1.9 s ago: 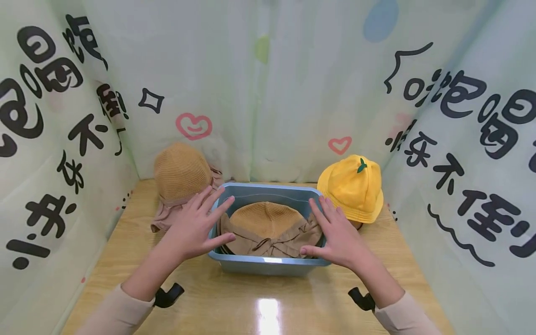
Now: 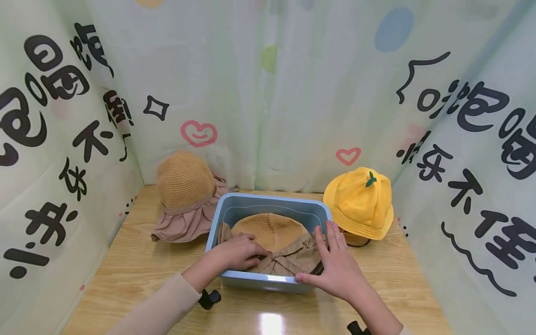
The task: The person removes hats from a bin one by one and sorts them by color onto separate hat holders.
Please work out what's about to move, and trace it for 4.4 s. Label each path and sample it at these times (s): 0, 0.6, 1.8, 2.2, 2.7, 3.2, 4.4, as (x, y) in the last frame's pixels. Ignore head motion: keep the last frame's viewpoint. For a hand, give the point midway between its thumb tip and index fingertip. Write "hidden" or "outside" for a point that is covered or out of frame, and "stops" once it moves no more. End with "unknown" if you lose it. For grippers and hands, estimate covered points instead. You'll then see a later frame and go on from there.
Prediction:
tan straw hat with brown cloth brim: (271, 241) (271, 241) (271, 241) (271, 241) (273, 242) (273, 239) (264, 229)
left hand: (272, 256) (272, 252) (267, 228) (263, 224) (259, 225) (262, 218) (255, 195)

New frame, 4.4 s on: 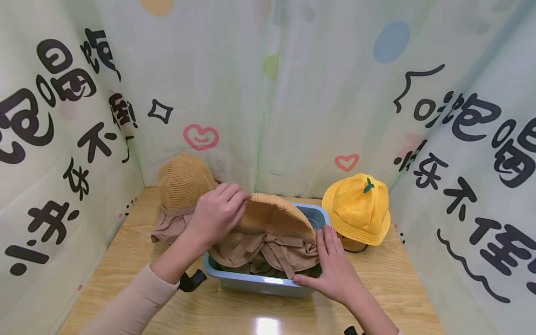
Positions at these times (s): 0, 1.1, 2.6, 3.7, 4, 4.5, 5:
tan straw hat with brown cloth brim: (264, 231) (255, 221) (184, 151) (173, 166) (176, 169) (187, 175) (194, 179)
left hand: (255, 197) (244, 183) (156, 116) (155, 128) (163, 130) (178, 130) (187, 132)

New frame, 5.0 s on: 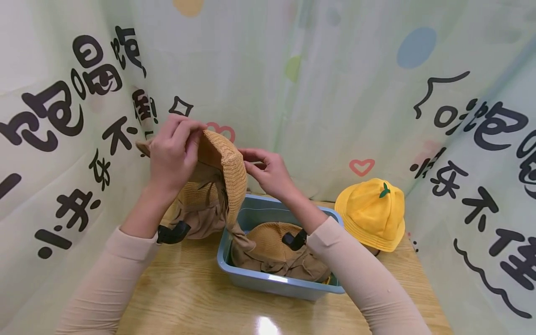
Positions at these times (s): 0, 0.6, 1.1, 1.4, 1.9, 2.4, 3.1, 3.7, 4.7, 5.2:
tan straw hat with brown cloth brim: (216, 175) (218, 178) (224, 180) (226, 177) (229, 180) (226, 181) (215, 177) (209, 177) (206, 180) (206, 184)
left hand: (211, 128) (210, 131) (238, 161) (247, 164) (245, 165) (231, 159) (206, 150) (195, 146) (213, 148) (216, 157)
right hand: (247, 157) (253, 161) (254, 162) (250, 164) (249, 167) (255, 157) (259, 160) (252, 163) (245, 162) (242, 169)

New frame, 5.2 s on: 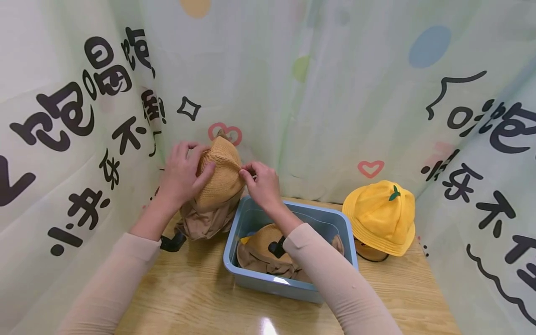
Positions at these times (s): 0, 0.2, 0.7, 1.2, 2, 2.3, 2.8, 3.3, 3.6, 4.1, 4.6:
left hand: (223, 157) (237, 165) (243, 168) (237, 166) (232, 164) (232, 166) (231, 173) (229, 169) (229, 170) stops
right hand: (249, 170) (249, 169) (252, 169) (244, 162) (231, 161) (232, 164) (231, 169) (228, 166) (227, 167) (224, 169) (224, 170)

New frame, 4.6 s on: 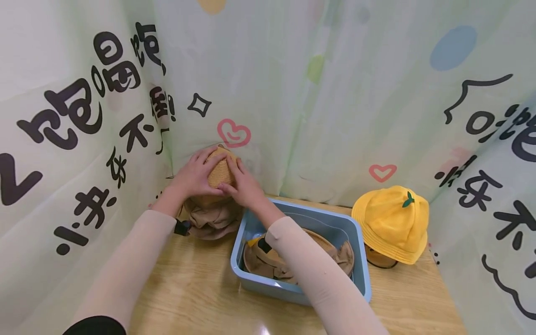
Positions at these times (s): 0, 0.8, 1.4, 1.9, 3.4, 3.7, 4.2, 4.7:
left hand: (234, 174) (229, 178) (234, 180) (255, 202) (287, 243) (288, 246) stops
right hand: (232, 171) (227, 177) (245, 178) (274, 185) (342, 237) (345, 245) (347, 255) (346, 264)

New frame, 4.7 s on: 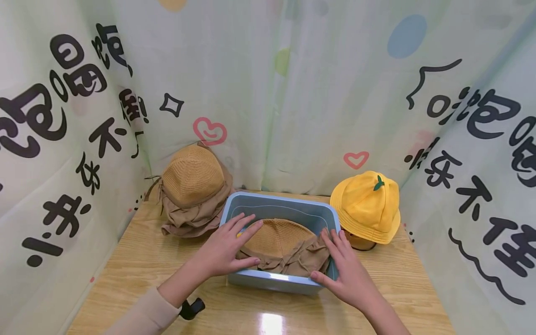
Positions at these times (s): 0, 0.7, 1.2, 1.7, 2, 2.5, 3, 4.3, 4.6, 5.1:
left hand: (269, 239) (279, 236) (282, 234) (286, 234) (287, 234) (284, 239) (283, 236) (277, 228) (279, 223) (280, 223)

